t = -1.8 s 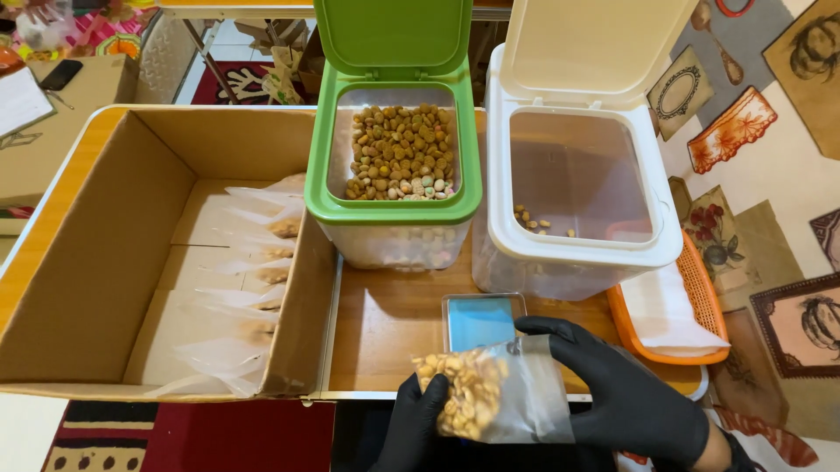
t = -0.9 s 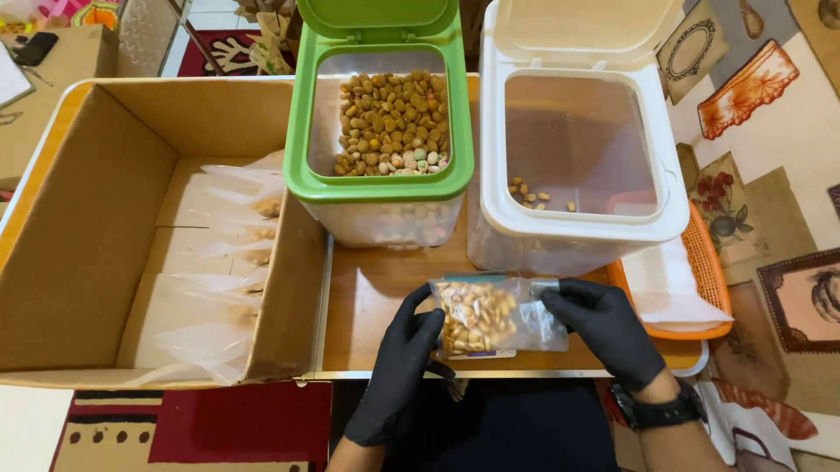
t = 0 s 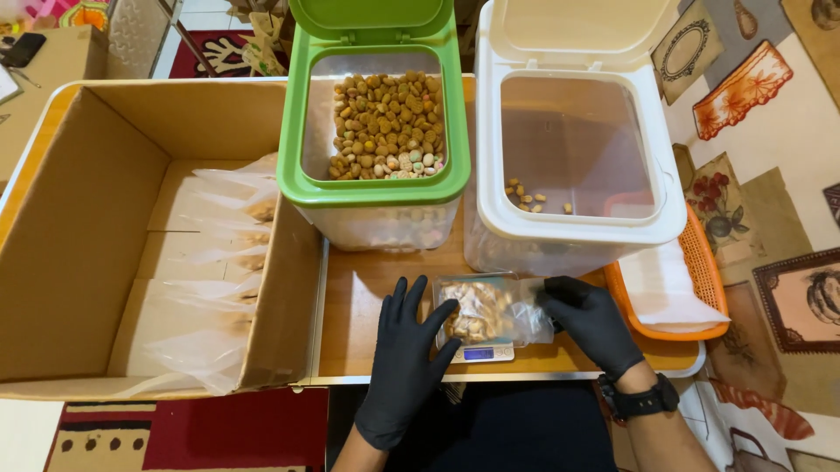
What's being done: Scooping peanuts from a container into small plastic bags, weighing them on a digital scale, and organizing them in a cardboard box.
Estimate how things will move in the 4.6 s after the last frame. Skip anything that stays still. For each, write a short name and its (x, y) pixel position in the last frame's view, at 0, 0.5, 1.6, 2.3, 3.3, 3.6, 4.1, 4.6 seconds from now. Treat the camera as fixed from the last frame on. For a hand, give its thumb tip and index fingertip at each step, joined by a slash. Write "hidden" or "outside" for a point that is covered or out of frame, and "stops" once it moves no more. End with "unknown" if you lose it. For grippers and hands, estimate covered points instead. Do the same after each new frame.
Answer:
clear plastic bag of peanuts: (491, 312) (491, 308) (491, 311) (470, 362) (456, 394) (470, 401) (491, 424) (495, 416)
left hand: (458, 338)/(455, 302) (422, 340)/(415, 307) (440, 359)/(437, 324) (475, 386)/(453, 333) (420, 366)/(431, 356) (414, 348)/(416, 341) (488, 394)/(492, 386) (470, 375)/(481, 363)
right hand: (542, 300)/(535, 289) (567, 316)/(563, 295) (540, 317)/(536, 327) (471, 364)/(475, 370) (463, 413)/(454, 375) (483, 413)/(472, 368) (489, 431)/(477, 402) (495, 427)/(482, 393)

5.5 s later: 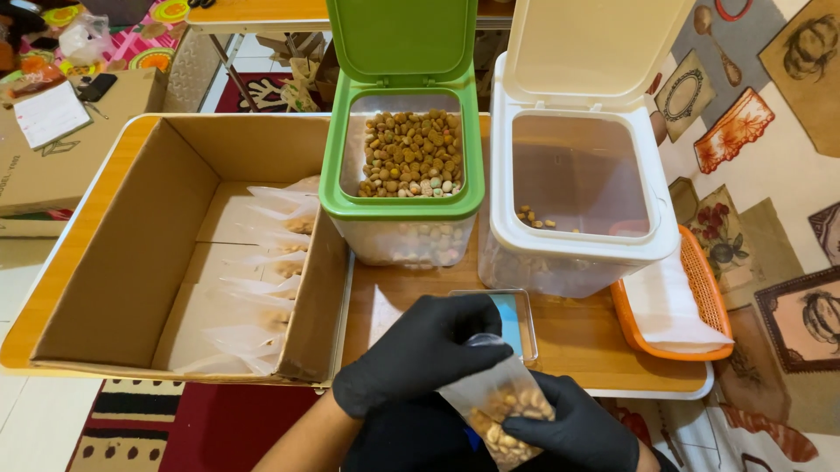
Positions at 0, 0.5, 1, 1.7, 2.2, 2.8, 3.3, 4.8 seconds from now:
clear plastic bag of peanuts: (500, 406) (510, 363) (522, 366) (517, 379) (492, 390) (495, 368) (474, 346) (483, 379)
left hand: (502, 347)/(490, 344) (486, 315)/(475, 283) (515, 383)/(499, 351) (499, 407)/(491, 390) (468, 407)/(470, 401) (450, 376)/(455, 369) (451, 342)/(460, 335) (468, 382)/(472, 364)
right hand: (503, 419)/(487, 387) (510, 392)/(503, 364) (515, 389)/(511, 359) (532, 411)/(532, 323) (507, 414)/(512, 400) (538, 386)/(533, 369) (509, 350)/(501, 337) (466, 358)/(469, 354)

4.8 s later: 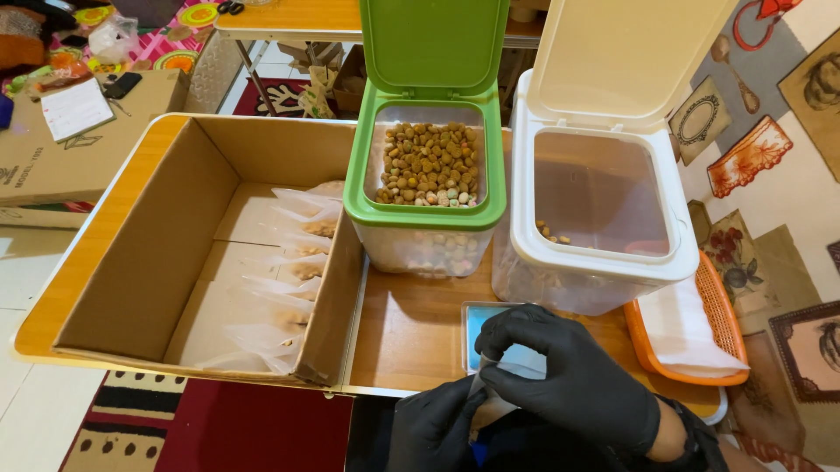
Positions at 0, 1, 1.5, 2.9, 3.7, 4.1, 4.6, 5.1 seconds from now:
clear plastic bag of peanuts: (499, 391) (506, 386) (518, 382) (513, 401) (531, 397) (527, 400) (527, 393) (541, 393)
left hand: (483, 393)/(487, 376) (466, 362)/(479, 355) (474, 342)/(471, 333) (486, 385)/(475, 376) (497, 394)/(483, 377) (485, 380)/(469, 373) (468, 321)/(481, 316) (507, 382)/(515, 378)
right hand: (484, 368)/(488, 365) (480, 434)/(485, 373) (508, 423)/(502, 389) (509, 439)/(499, 395) (529, 442)/(522, 404) (529, 443)/(519, 402) (533, 432)/(526, 396) (545, 404)/(545, 377)

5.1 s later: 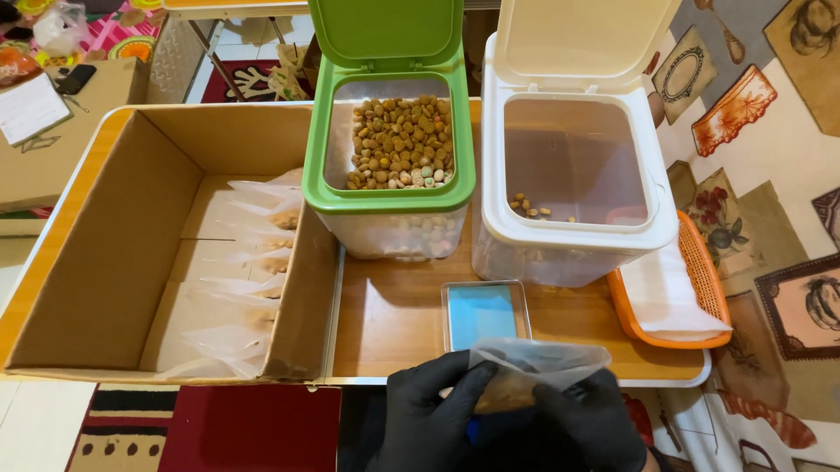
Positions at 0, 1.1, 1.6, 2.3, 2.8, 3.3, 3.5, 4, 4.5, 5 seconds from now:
clear plastic bag of peanuts: (525, 374) (490, 354) (491, 370) (464, 368) (406, 332) (441, 334) (440, 330) (488, 346) (519, 328) (524, 298)
left hand: (486, 369)/(495, 364) (447, 411)/(459, 298) (490, 411)/(492, 376) (481, 420)/(474, 384) (443, 373)/(433, 353) (476, 415)/(469, 354) (473, 404)/(468, 363) (478, 404)/(480, 373) (463, 412)/(473, 417) (406, 406)/(419, 412)
right hand: (532, 383)/(532, 355) (536, 311)/(526, 299) (476, 320)/(473, 258) (418, 315)/(453, 310) (460, 382)/(455, 342) (472, 413)/(467, 367) (478, 395)/(467, 362) (485, 360)/(481, 351) (554, 295)/(532, 286) (557, 273)/(539, 265)

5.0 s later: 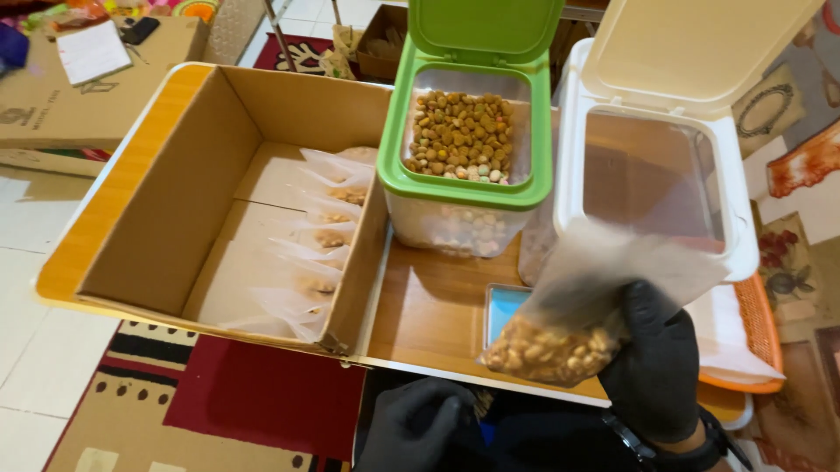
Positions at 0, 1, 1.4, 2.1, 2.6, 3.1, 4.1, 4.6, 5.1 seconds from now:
clear plastic bag of peanuts: (588, 307) (354, 153) (282, 59) (340, 38) (350, 79) (355, 88) (359, 92) (355, 83) (354, 87)
clear plastic bag of peanuts: (345, 165) (345, 165) (345, 165) (345, 165) (357, 157) (353, 150) (367, 148) (362, 123) (363, 125)
left hand: (456, 393)/(468, 402) (295, 106)/(301, 76) outside/(179, 20) (314, 163)/(336, 132) (319, 191)/(352, 157) (336, 162)/(346, 154) (368, 166)/(373, 156) (379, 120)/(374, 117) (356, 123)/(369, 119)
right hand: (630, 287)/(607, 276) (421, 151)/(410, 127) (305, 19)/(331, 36) outside (355, 43)/(374, 55) (363, 50)/(382, 61) (364, 55)/(379, 62) (363, 53)/(381, 62) (373, 64)/(381, 72)

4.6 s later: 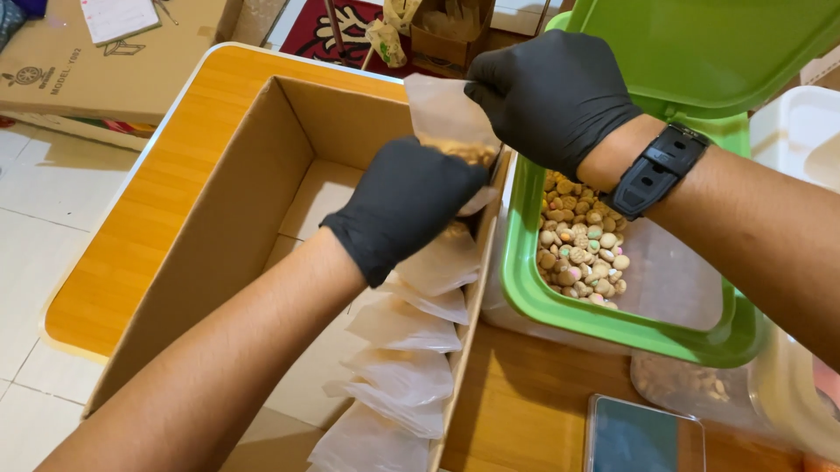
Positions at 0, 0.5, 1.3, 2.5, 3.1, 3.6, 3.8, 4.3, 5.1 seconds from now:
clear plastic bag of peanuts: (453, 122) (447, 123) (448, 144) (456, 145) (455, 167) stops
clear plastic bag of peanuts: (472, 201) (467, 194) (461, 209) (475, 223) (436, 230) stops
left hand: (483, 181)/(476, 175) (446, 174)/(465, 172) (451, 186)/(446, 191) (450, 192)/(453, 205) (427, 207)/(437, 178) (428, 320)/(410, 308) (398, 370)/(401, 347) (377, 400)/(373, 382) outside/(324, 451)
right hand: (472, 83)/(493, 97) (479, 97)/(487, 107) (458, 190)/(489, 175) (504, 149)/(502, 156) (469, 276)/(474, 274) (467, 254)/(479, 235) (447, 361)/(470, 345) (439, 343)/(464, 352) (424, 450)/(433, 445)

